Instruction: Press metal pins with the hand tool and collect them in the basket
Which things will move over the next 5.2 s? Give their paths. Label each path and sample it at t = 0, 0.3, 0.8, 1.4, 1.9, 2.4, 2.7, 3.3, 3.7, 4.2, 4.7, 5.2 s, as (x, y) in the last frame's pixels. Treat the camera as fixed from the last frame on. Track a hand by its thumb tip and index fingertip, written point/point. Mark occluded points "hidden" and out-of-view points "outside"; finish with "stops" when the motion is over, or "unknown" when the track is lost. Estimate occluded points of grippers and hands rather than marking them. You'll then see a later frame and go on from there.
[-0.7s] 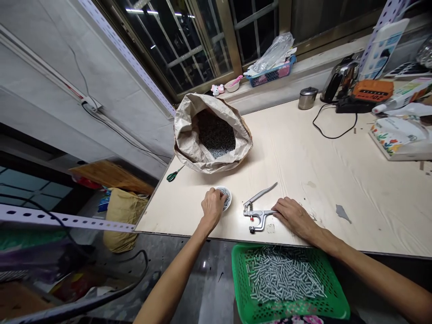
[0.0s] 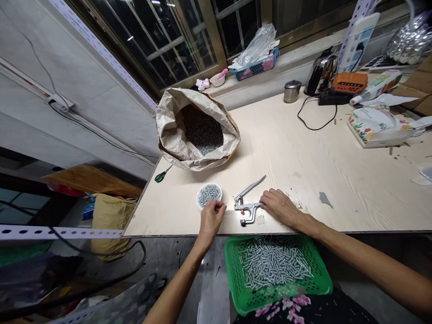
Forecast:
silver hand press pliers: (248, 206) (249, 206) (248, 208) (248, 211) (249, 213) (249, 212) (256, 210) (241, 198) (239, 205) (240, 206) (244, 207) (245, 207)
small metal pin: (223, 205) (230, 208) (240, 216) (241, 221) (241, 222) (242, 223) hidden hidden hidden hidden (238, 215) hidden
left hand: (225, 206)/(224, 208) (231, 211)/(232, 207) (243, 214)/(240, 220) (247, 222)/(239, 226) (248, 225)/(240, 228) (247, 222)/(239, 229) (261, 215)/(261, 196) (258, 211)/(261, 204) (265, 218)/(267, 217) (231, 210)/(228, 214) (233, 215)/(234, 221) (217, 207)/(219, 207)
right hand: (261, 203)/(264, 205) (262, 204)/(264, 206) (263, 203)/(265, 210) (262, 205)/(266, 210) (261, 220)/(257, 200) (264, 214)/(260, 199) (266, 216)/(261, 200) (264, 202)/(261, 189) (261, 182)/(260, 185) stops

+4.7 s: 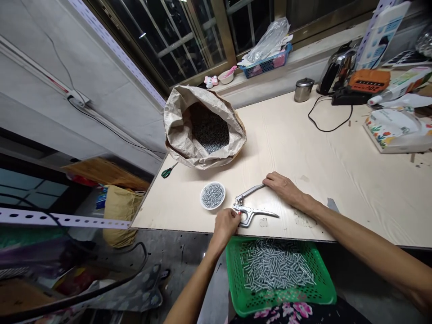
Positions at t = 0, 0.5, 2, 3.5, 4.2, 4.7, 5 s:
silver hand press pliers: (247, 208) (248, 208) (248, 209) (248, 214) (249, 213) (258, 210) (253, 207)
small metal pin: hidden hidden (208, 196) (241, 223) stops
left hand: (236, 215)/(236, 221) (220, 207)/(222, 206) (210, 199)/(212, 197) (244, 223)/(240, 230) (244, 223)/(237, 233) (264, 214)/(265, 196) (263, 209)/(263, 210)
right hand: (270, 183)/(265, 188) (269, 184)/(266, 189) (268, 183)/(263, 186) (260, 217)/(260, 210) (264, 217)/(258, 196) (269, 218)/(263, 200) (266, 206)/(270, 207)

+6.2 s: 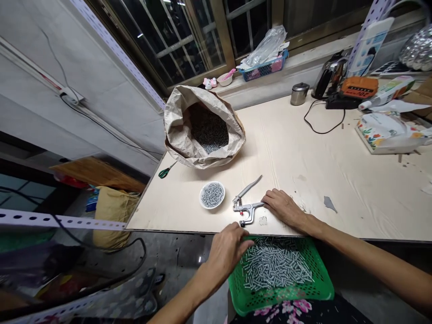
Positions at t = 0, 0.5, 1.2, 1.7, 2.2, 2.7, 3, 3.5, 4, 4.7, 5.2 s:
silver hand press pliers: (248, 206) (248, 206) (247, 207) (247, 208) (248, 208) (249, 211) (248, 210) (249, 210) (257, 206) (244, 211) (246, 214)
small metal pin: hidden hidden (228, 210) (240, 217) (241, 218) (242, 221) (242, 222) (242, 222) hidden hidden (239, 220)
left hand: (241, 232)/(242, 231) (217, 193)/(217, 195) (227, 208)/(227, 209) (241, 217)/(242, 220) (243, 218)/(241, 222) (246, 221)/(236, 231) (244, 222)/(235, 231) (244, 221)/(238, 231) (265, 210)/(264, 200) (269, 222)/(273, 218) (238, 218)/(234, 226)
right hand: (263, 203)/(264, 204) (264, 203)/(263, 204) (266, 203)/(266, 207) (269, 204)/(268, 209) (269, 203)/(269, 210) (266, 210)/(267, 209) (267, 217)/(258, 188) (266, 214)/(263, 197) (269, 211)/(267, 200) (266, 186)/(266, 189) (263, 218)/(263, 215)

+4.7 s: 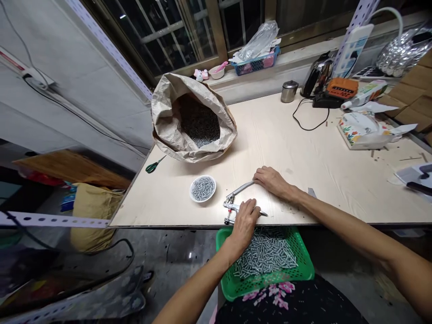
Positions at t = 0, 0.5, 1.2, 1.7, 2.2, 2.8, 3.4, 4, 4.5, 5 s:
small metal pin: hidden hidden hidden hidden hidden (196, 187) (226, 201) (229, 206) (229, 213) (231, 214)
left hand: (258, 214)/(262, 210) (229, 212)/(225, 219) (193, 187)/(196, 189) (192, 191)/(194, 192) (194, 190)/(196, 192) (197, 188)/(197, 187) (228, 200)/(227, 203) (233, 205)/(227, 212) (238, 213)/(225, 221) (238, 214)/(226, 221)
right hand: (256, 180)/(256, 183) (253, 210)/(253, 208) (252, 194)/(252, 198) (252, 195)/(253, 197) (253, 194)/(253, 197) (252, 194)/(252, 197) (252, 193)/(254, 197) (252, 193)/(254, 199) (250, 202)/(251, 200) (253, 206)/(240, 182)

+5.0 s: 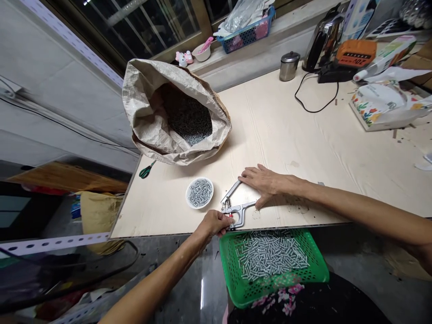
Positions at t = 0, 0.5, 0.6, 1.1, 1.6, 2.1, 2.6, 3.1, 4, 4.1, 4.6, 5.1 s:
small metal pin: hidden hidden hidden hidden hidden hidden hidden hidden (202, 199) (216, 209) (226, 213) (228, 221)
left hand: (240, 219)/(227, 228) (239, 209)/(235, 204) (248, 208)/(244, 190) (250, 201)/(250, 197) (225, 205)/(228, 200) (231, 218)/(227, 226) (229, 210)/(226, 221) (237, 226)/(237, 228) (203, 199)/(204, 200) (213, 208)/(215, 210) (226, 213)/(227, 216) (236, 222)/(223, 229)
right hand: (255, 208)/(239, 182) (255, 205)/(247, 190) (256, 206)/(247, 190) (253, 199)/(256, 197) (260, 204)/(252, 184) (251, 205)/(252, 205) (253, 203)/(255, 206) (253, 202)/(254, 204) (252, 202)/(254, 206) stops

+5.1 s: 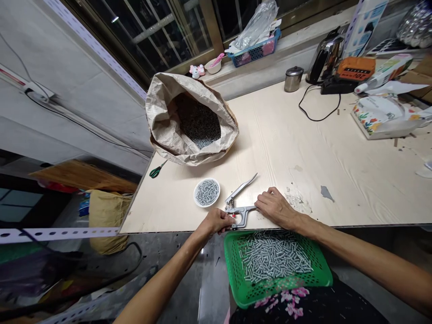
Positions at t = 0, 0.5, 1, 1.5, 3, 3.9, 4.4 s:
silver hand press pliers: (240, 208) (242, 209) (242, 208) (248, 206) (248, 197) stops
left hand: (241, 220)/(229, 227) (242, 219)/(230, 225) (243, 219)/(231, 226) (253, 212)/(250, 201) (230, 210)/(233, 219) (200, 187)/(203, 187) (203, 187)/(204, 189)
right hand: (257, 204)/(260, 208) (257, 209)/(259, 207) (264, 214)/(250, 187) (262, 210)/(249, 190) (260, 194)/(261, 197) stops

